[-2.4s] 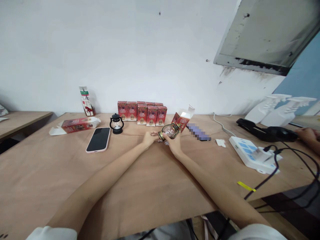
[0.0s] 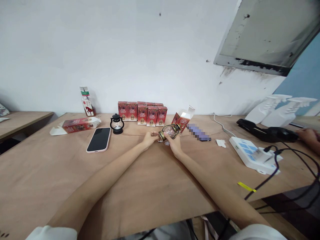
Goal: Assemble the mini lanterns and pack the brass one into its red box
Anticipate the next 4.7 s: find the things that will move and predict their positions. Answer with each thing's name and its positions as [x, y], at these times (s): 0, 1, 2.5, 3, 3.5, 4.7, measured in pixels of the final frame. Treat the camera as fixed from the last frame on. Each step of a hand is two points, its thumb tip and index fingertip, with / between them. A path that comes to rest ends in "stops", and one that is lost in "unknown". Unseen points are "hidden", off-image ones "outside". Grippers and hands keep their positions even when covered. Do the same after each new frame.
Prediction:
brass mini lantern: [170, 133] [175, 131] [173, 131] [139, 127] [128, 127] [127, 128]
closed red lantern box: [142, 115] [142, 115] [142, 115] [142, 115] [142, 115] [140, 122]
left hand: [163, 137]/[159, 135] [161, 142]/[162, 141] [161, 141]/[161, 140] [161, 152]/[159, 148] [159, 152]/[158, 149] [147, 156]/[149, 151]
right hand: [165, 133]/[169, 129] [174, 129]/[173, 128] [171, 131]/[175, 126] [136, 133]/[139, 123] [132, 135]/[130, 123] [143, 127]/[137, 117]

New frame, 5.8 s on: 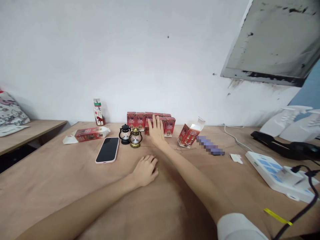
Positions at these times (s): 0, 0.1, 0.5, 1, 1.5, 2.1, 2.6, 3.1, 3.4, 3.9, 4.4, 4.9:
brass mini lantern: [135, 138] [135, 138] [135, 138] [137, 138] [144, 151] [142, 153] [151, 146] [158, 159] [158, 161] [157, 157] [157, 159] [158, 160]
left hand: [156, 169]/[157, 163] [156, 169]/[157, 163] [156, 168]/[157, 163] [155, 167]/[157, 162] [139, 137]/[153, 145] [139, 140]/[147, 144] [154, 152]/[152, 140] [159, 165]/[159, 154] [160, 166]/[160, 157] [157, 162]/[158, 153] [157, 165]/[159, 155] [159, 165]/[160, 155]
right hand: [152, 130]/[149, 120] [152, 132]/[150, 120] [149, 141]/[147, 131] [142, 138]/[143, 139] [153, 154]/[149, 153] [174, 157]/[169, 157] [173, 152]/[168, 148] [167, 163]/[164, 163] [163, 165]/[162, 166] [173, 155]/[171, 155] [168, 158]/[169, 159] [171, 159]/[170, 160]

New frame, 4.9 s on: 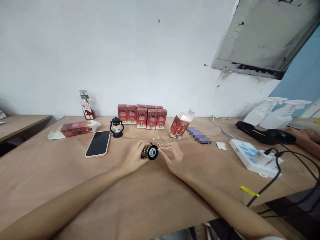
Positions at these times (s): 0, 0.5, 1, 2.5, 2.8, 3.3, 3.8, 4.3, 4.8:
white battery cover: hidden hidden hidden hidden hidden hidden hidden [162, 145] [156, 154]
right hand: [161, 150]/[160, 151] [155, 155]/[151, 154] [169, 147]/[165, 145] [156, 152]/[157, 151] [157, 152]/[158, 150] [176, 150]/[169, 149] [164, 152]/[162, 154] [162, 144]/[164, 146] [158, 150]/[156, 153]

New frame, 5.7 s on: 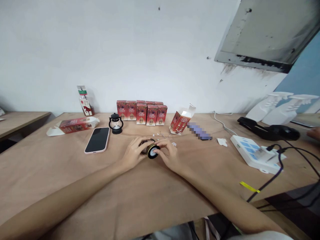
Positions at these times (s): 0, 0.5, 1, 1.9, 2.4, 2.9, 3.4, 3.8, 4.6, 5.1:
brass mini lantern: [150, 149] [150, 150] [148, 148] [148, 146] [140, 138] [139, 141] [142, 143] [139, 142] stops
small white plastic tab: hidden hidden hidden hidden hidden [154, 137] [148, 147] stops
left hand: [150, 151]/[154, 143] [148, 151]/[153, 141] [148, 151]/[149, 138] [144, 148]/[150, 138] [138, 142]/[142, 133] [141, 145]/[138, 136] [144, 149]/[143, 134] [145, 149]/[145, 135] [147, 150]/[148, 138] [147, 150]/[149, 138]
right hand: [155, 149]/[156, 147] [155, 152]/[153, 146] [157, 152]/[153, 144] [158, 149]/[155, 139] [160, 133]/[159, 134] [155, 137]/[154, 138] [147, 146]/[149, 149] [149, 146]/[149, 148] [149, 149]/[149, 150] [148, 149]/[150, 150]

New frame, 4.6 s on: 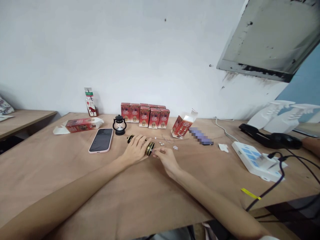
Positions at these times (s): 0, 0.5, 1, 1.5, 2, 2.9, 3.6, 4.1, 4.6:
thin wire lantern handle: hidden hidden hidden hidden [173, 135] [158, 142] [157, 143] stops
left hand: [149, 152]/[150, 140] [150, 151]/[152, 141] [149, 151]/[152, 141] [150, 152]/[149, 138] [148, 150]/[144, 135] [141, 142]/[144, 135] [140, 142]/[145, 135] [139, 136]/[143, 134] [140, 137]/[143, 134]
right hand: [152, 151]/[152, 152] [151, 151]/[153, 152] [150, 152]/[155, 152] [169, 141]/[172, 138] [174, 137]/[174, 138] [160, 141]/[160, 144] [160, 142]/[160, 145] stops

